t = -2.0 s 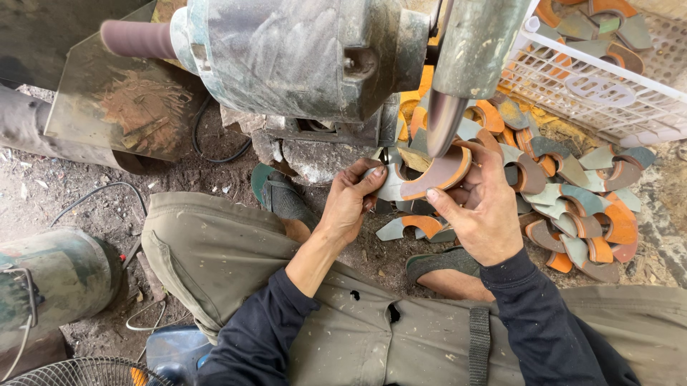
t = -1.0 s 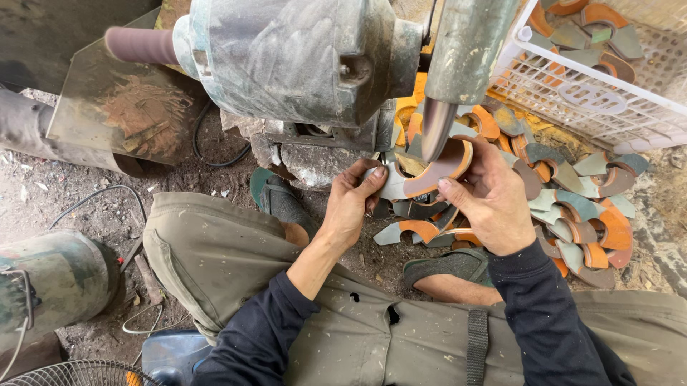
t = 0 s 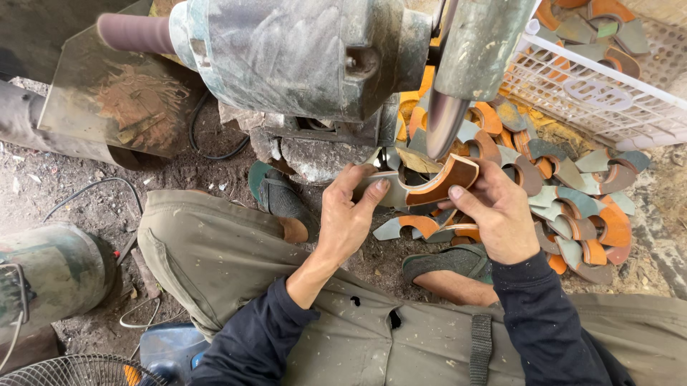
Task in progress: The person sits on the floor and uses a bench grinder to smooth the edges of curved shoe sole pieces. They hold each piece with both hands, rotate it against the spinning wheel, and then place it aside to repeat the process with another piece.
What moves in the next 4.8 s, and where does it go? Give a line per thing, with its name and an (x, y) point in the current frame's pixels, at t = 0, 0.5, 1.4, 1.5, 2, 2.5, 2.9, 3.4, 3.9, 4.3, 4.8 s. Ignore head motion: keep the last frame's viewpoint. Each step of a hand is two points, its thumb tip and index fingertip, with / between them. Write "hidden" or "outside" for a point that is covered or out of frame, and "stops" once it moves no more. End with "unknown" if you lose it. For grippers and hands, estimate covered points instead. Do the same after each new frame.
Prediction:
curved brown-orange piece with gray tip: (421, 191) (433, 181) hidden hidden hidden (628, 25) stops
curved brown-orange piece with gray tip: (410, 222) (410, 222) (410, 222) (427, 217) (433, 217) (493, 197) (501, 194) (493, 187) (494, 181) (482, 196) (491, 194)
left hand: (386, 183)/(378, 172) (396, 190)/(391, 173) (411, 222)/(408, 213) (412, 227)/(408, 209) (423, 231)/(426, 212) (482, 224)/(484, 212) (509, 232)/(522, 236) (505, 215)/(515, 216) (506, 209)/(516, 209) (499, 236)/(512, 237) (504, 231)/(517, 233)
right hand: (455, 190)/(453, 167) (465, 191)/(466, 167) (656, 148)/(655, 135) (584, 165)/(573, 155) (536, 185)/(535, 175) (519, 181)/(513, 164) (491, 166)/(481, 147) (472, 148)/(465, 129) (471, 142)/(463, 125) (466, 169)/(456, 153) (481, 170)/(468, 153)

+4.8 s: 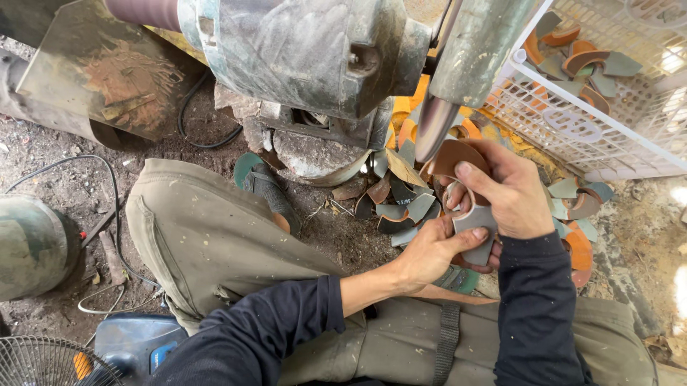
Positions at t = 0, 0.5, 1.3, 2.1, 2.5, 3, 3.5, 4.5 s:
curved brown-orange piece with gray tip: (472, 193) (475, 175) (456, 178) (457, 178) (457, 179) (454, 182) (445, 183) (437, 179)
left hand: (481, 230)/(492, 234) (484, 206)/(494, 208) (479, 204)/(465, 179) (491, 212)/(487, 197) (493, 214)/(484, 203) (484, 218)/(474, 223) (468, 225)/(457, 221) (448, 222)/(439, 225)
right hand: (465, 169)/(454, 153) (461, 141)/(452, 126) (460, 172)/(460, 141) (461, 158)/(454, 136) (461, 154)/(456, 132) (460, 154)/(456, 131) (456, 157)/(456, 132) (456, 154)/(461, 128)

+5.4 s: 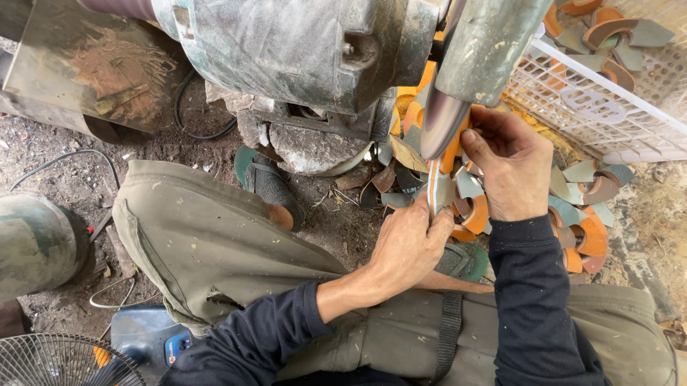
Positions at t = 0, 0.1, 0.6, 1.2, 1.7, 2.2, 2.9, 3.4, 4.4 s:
curved brown-orange piece with gray tip: (441, 166) (441, 166) (441, 162) (442, 187) (470, 163) (465, 139) (475, 123) (483, 114) (464, 128)
left hand: (447, 211)/(437, 213) (445, 208)/(438, 210) (445, 201)/(430, 210) (397, 188)/(399, 161) (453, 200)/(458, 193) (449, 166)/(451, 173) (451, 157)/(457, 167) (455, 155)/(462, 165) (458, 162)/(469, 172)
right hand: (466, 137)/(470, 115) (467, 135)/(471, 113) (469, 129)/(473, 113) (465, 203)/(452, 169) (508, 151)/(488, 149) (503, 132)/(481, 134) (507, 119)/(484, 129) (506, 107)/(488, 122) (479, 105)/(478, 118)

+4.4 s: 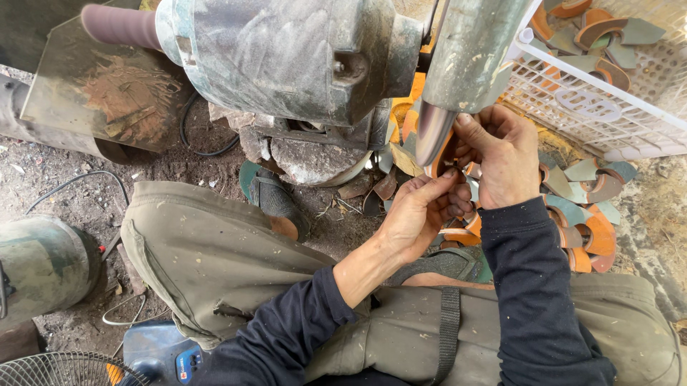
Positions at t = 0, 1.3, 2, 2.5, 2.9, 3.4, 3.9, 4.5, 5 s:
curved brown-orange piece with gray tip: (451, 139) (436, 175) (436, 189) (451, 218) (434, 187) (434, 172) (436, 168) (434, 168) (429, 169)
left hand: (447, 172)/(459, 181) (454, 201)/(462, 209) (461, 233)/(466, 235) (410, 237)/(414, 191) (408, 212)/(395, 208) (413, 192)/(401, 183) (411, 187)/(400, 179) (409, 187)/(396, 186) (405, 190)/(387, 190)
right hand: (463, 117)/(463, 129) (441, 151)/(446, 149) (447, 178)/(446, 175) (459, 186)/(440, 217) (489, 188)/(471, 156) (452, 171)/(492, 130) (452, 164)/(493, 124) (450, 165)/(485, 127) (444, 167)/(476, 124)

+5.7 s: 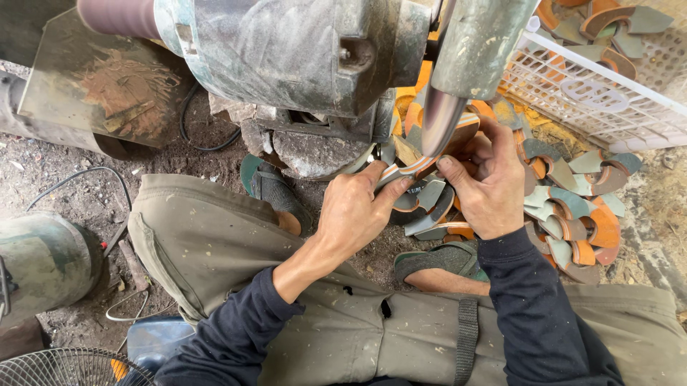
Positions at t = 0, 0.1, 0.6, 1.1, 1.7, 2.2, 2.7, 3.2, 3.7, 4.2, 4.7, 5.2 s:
curved brown-orange piece with gray tip: (429, 163) (429, 163) (424, 165) (417, 171) (441, 174) (449, 168) (447, 164) (441, 165) (433, 166) (428, 169) (427, 173) (419, 182)
left hand: (407, 181)/(389, 182) (406, 181)/(388, 183) (403, 183)/(385, 180) (394, 193)/(378, 192) (404, 199)/(395, 185) (414, 173)/(416, 163) (411, 164)/(415, 160) (405, 164)/(410, 164) (397, 162)/(403, 158) (391, 163)/(393, 162) (390, 163)/(391, 164) (384, 170)/(386, 167)
right hand: (442, 160)/(472, 120) (442, 162)/(471, 124) (436, 166)/(461, 130) (430, 178)/(449, 148) (451, 185)/(465, 150) (475, 168)/(488, 103) (468, 154)/(488, 95) (458, 158)/(484, 99) (446, 166)/(476, 113) (439, 173)/(474, 124) (437, 183)/(471, 137) (431, 194)/(464, 155)

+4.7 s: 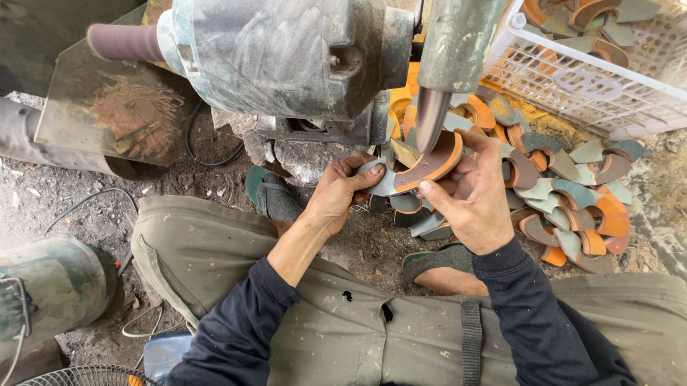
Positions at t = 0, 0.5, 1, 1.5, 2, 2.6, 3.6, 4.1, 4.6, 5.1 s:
curved brown-orange piece with gray tip: (416, 176) (409, 185) (415, 188) (390, 211) (384, 207) (389, 215) hidden hidden hidden hidden
curved dark piece with gray tip: (435, 221) (435, 221) (435, 221) (435, 221) (435, 221) (435, 221) (435, 221) (433, 212) (468, 191) (474, 194)
left hand: (381, 168)/(382, 169) (375, 175)/(378, 172) (379, 183)/(371, 162) (367, 179)/(365, 156) (363, 177)/(374, 162) (371, 184)/(374, 174) (392, 186)/(397, 188) (391, 188)/(396, 190) (472, 238)/(456, 217) (487, 215)/(494, 216)
right hand: (426, 185)/(456, 138) (421, 196)/(450, 156) (447, 187)/(459, 165) (420, 231)/(414, 218) (400, 261)/(398, 230) (412, 243)/(404, 223) (436, 223)/(419, 206) (402, 226)/(405, 220) (482, 172)/(471, 155) (459, 158)/(455, 139)

